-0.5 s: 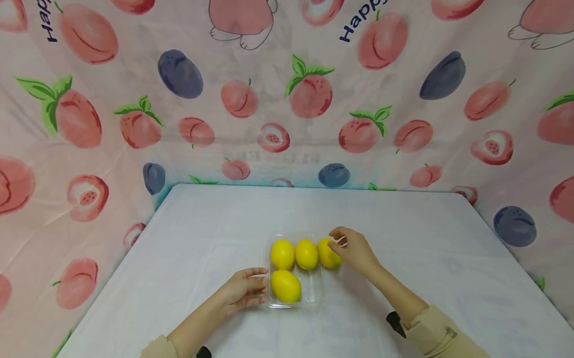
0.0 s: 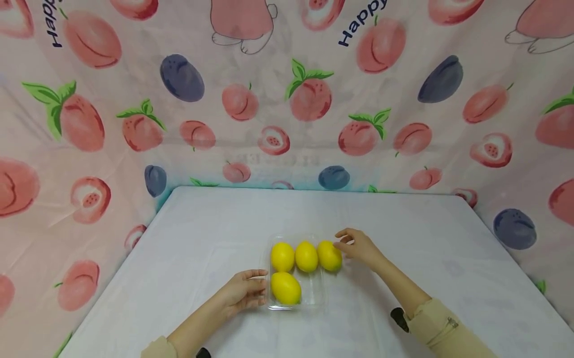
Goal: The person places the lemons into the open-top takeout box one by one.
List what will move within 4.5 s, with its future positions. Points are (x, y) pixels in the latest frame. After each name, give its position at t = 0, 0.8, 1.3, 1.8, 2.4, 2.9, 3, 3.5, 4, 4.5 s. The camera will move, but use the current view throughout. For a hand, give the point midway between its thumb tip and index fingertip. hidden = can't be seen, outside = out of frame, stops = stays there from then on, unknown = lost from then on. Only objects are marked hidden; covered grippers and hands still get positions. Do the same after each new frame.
yellow lemon: (330, 257) (329, 256) (329, 257) (330, 256) (332, 256) (337, 252) (338, 253) (335, 257) (322, 268) (315, 273)
right hand: (336, 241) (331, 243) (327, 247) (326, 248) (331, 246) (335, 243) (336, 243) (332, 247) (318, 256) (310, 261)

